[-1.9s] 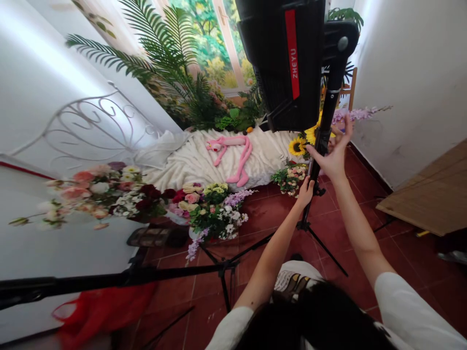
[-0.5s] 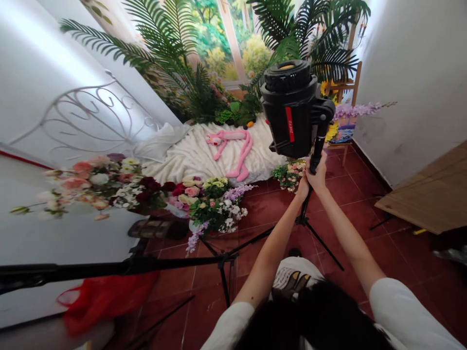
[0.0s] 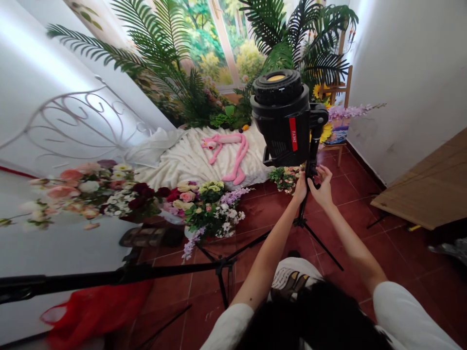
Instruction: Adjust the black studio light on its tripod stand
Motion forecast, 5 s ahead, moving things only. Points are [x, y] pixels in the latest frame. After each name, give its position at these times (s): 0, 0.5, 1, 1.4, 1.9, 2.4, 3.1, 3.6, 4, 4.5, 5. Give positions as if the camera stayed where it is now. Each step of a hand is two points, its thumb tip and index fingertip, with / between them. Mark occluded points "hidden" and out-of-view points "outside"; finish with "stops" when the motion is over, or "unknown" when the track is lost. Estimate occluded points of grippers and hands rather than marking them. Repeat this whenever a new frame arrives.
black studio light with red stripe on tripod stand: [286, 122] [288, 116] [288, 117] [289, 116] [286, 116] [285, 117] [284, 116] [288, 116] [297, 199] stops
left hand: [304, 171]/[311, 173] [302, 170]/[311, 176] [303, 171]/[313, 177] [303, 170]/[312, 176] [303, 171]/[312, 177] [303, 172]/[310, 176] [303, 171]/[311, 175] [303, 196]/[308, 196] [238, 212]/[245, 211] [97, 307]/[104, 302] [38, 305]/[66, 275]
right hand: [309, 179]/[318, 166] [314, 192]/[314, 185] [317, 184]/[319, 181] [316, 185]/[317, 184] [319, 189]/[320, 188] [314, 186]/[316, 184] [315, 183]/[321, 183] [317, 184]/[319, 187] [307, 189]/[308, 192] [205, 230]/[216, 224] [135, 273]/[141, 237]

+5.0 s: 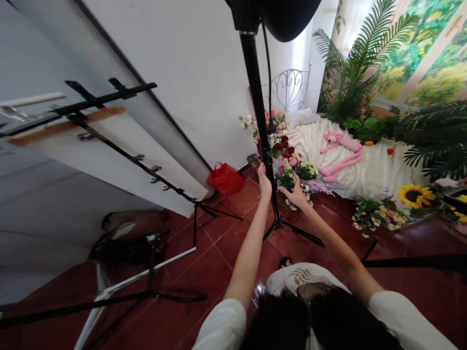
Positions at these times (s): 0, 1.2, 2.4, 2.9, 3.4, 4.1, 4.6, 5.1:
right hand: [281, 189]/[292, 172] [279, 180]/[279, 175] [278, 178]/[275, 175] [279, 179]/[273, 174] [267, 172]/[270, 171] [278, 177]/[275, 176] [279, 178]/[273, 174] [284, 178]/[274, 175]

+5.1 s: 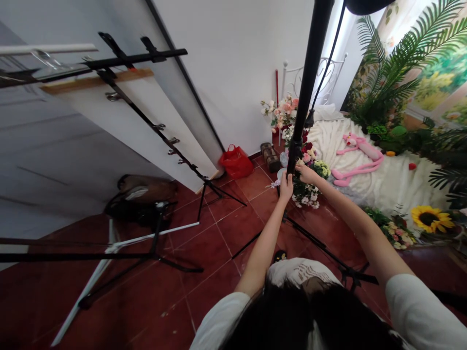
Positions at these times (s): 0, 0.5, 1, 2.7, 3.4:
right hand: [301, 176]/[291, 171] [301, 176]/[292, 171] [299, 175]/[294, 171] [283, 125]/[292, 104] [286, 121]/[288, 118]

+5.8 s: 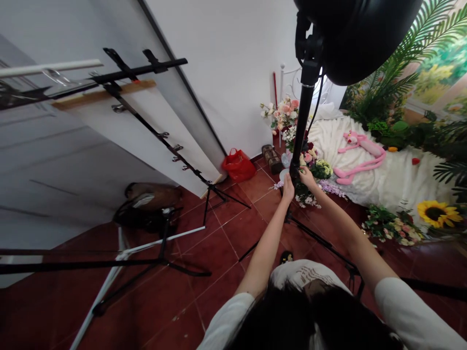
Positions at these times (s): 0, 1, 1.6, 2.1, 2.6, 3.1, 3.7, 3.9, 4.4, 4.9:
black studio light with red stripe on tripod stand: [439, 291] [439, 291] [439, 291] [439, 291] [439, 291] hidden outside hidden hidden hidden
black studio light with dome reflector on tripod stand: [305, 105] hidden [307, 109] outside stops

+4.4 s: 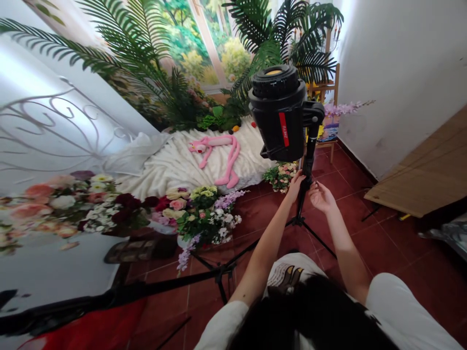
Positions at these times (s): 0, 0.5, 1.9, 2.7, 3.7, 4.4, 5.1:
black studio light with red stripe on tripod stand: [282, 116] [281, 115] [281, 119] [285, 60] stops
right hand: [315, 182]/[315, 184] [313, 183]/[313, 183] [297, 164]/[301, 165] unknown

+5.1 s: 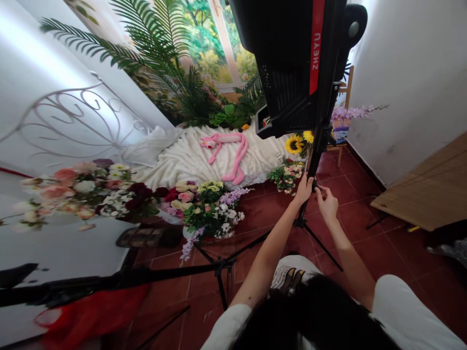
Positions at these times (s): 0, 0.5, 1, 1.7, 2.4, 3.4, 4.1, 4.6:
black studio light with red stripe on tripod stand: [296, 64] [295, 64] [294, 68] [295, 69] [295, 74] [287, 205] stops
black studio light with dome reflector on tripod stand: [62, 291] [62, 291] [62, 291] [62, 291] [62, 291] [62, 291] outside outside
left hand: [312, 176]/[314, 176] [312, 177]/[314, 177] [311, 177]/[314, 177] [312, 176]/[314, 177] [272, 218]/[273, 221] [115, 287]/[121, 281] unknown
right hand: [317, 189]/[319, 187] [320, 183]/[317, 197] [322, 184]/[321, 199] [322, 184]/[322, 198] [322, 188]/[315, 200] [238, 223]/[248, 230] [141, 248]/[160, 250] [126, 255]/[140, 256]

